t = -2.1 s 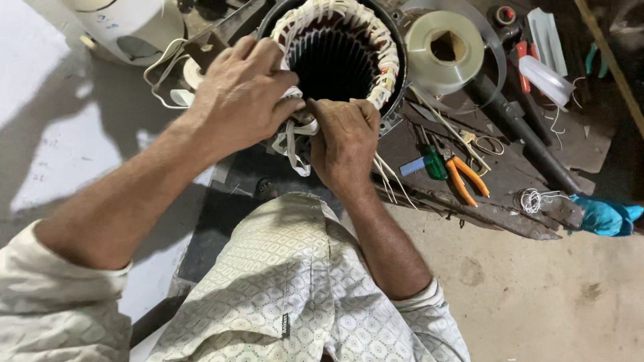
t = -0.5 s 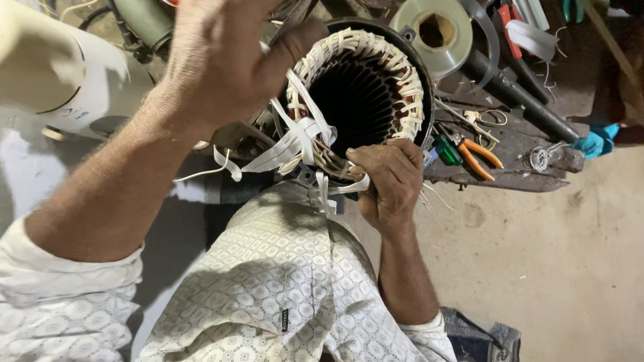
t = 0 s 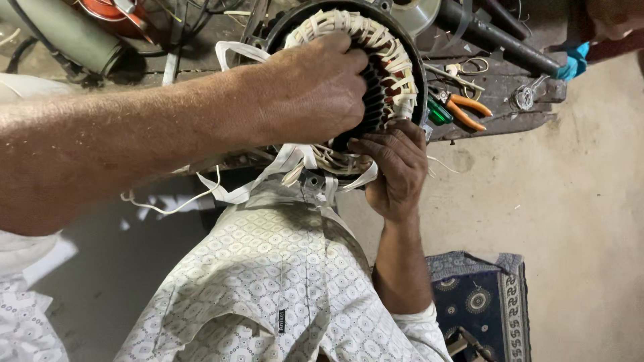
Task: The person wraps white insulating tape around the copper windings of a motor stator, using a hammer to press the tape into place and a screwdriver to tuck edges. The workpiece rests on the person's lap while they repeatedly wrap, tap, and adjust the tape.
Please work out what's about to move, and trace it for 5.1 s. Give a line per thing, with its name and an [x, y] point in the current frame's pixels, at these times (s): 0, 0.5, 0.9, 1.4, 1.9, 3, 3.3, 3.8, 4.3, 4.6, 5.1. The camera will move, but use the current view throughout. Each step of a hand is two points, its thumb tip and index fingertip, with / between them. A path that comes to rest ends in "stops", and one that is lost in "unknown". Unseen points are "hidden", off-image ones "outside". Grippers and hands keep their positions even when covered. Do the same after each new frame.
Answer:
white cloth tape strip: [292, 159] [295, 138] [290, 168] [293, 146] [287, 162] [301, 135] [298, 151] [291, 141] [292, 143] [290, 138] [290, 136]
red-tipped metal hammer: hidden hidden hidden hidden hidden hidden hidden hidden [588, 172] [445, 234] [375, 229]
left hand: [321, 109]/[317, 97] [322, 73]/[319, 40] [313, 142]/[307, 132] [332, 72]/[324, 60] [317, 140]/[315, 139] [271, 175]/[234, 165] [337, 129]/[320, 154] [349, 96]/[330, 122] [371, 77]/[344, 95] [346, 48]/[327, 85] [339, 46]/[334, 82]
right hand: [363, 149]/[356, 141] [364, 170]/[354, 150] [356, 157]/[352, 151] [347, 163]/[348, 153] [332, 174]/[335, 155] [455, 113]/[453, 103] [414, 103]/[419, 93] [373, 147]/[375, 133] [500, 190]/[502, 183] [444, 246]/[446, 227] [386, 240]/[387, 237]

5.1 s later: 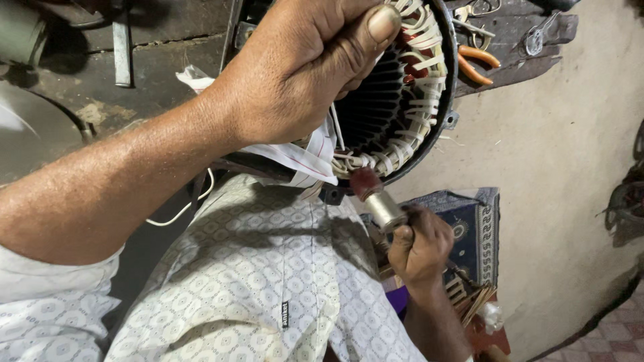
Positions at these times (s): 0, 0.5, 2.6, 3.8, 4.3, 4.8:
white cloth tape strip: [310, 156] [293, 163] [284, 164] [336, 185] [286, 154] [275, 120]
red-tipped metal hammer: [387, 213] [426, 126] hidden hidden hidden hidden
left hand: [373, 42]/[355, 78] [370, 262]/[352, 265] [274, 276]/[260, 269] [392, 171]/[370, 140] [318, 64]/[349, 27] outside
right hand: [402, 227]/[398, 219] [453, 188]/[449, 146] [528, 38]/[523, 22] [415, 155]/[380, 144] [397, 141]/[370, 135] [415, 146]/[380, 135]

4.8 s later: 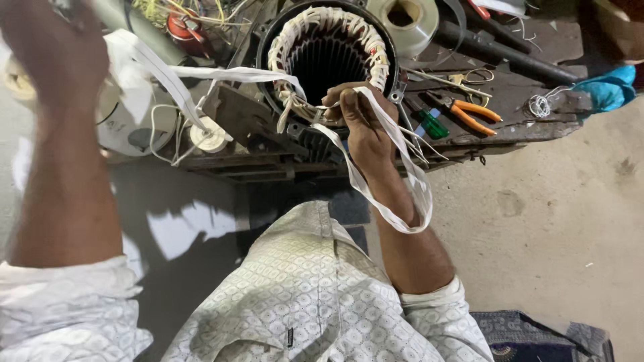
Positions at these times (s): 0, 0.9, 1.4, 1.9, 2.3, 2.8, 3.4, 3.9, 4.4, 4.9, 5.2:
white cloth tape strip: [267, 76] [302, 72] [311, 133] [302, 82] [311, 41] [318, 16] stops
right hand: [349, 90]/[333, 92] [347, 85]/[343, 90] [325, 101]/[327, 103] [285, 139]/[327, 119] [278, 138]/[328, 123] [316, 111]/[323, 97] [326, 113]/[328, 98] [323, 113]/[331, 97] [327, 108]/[329, 99] [320, 121]/[331, 109] [327, 120]/[336, 118]

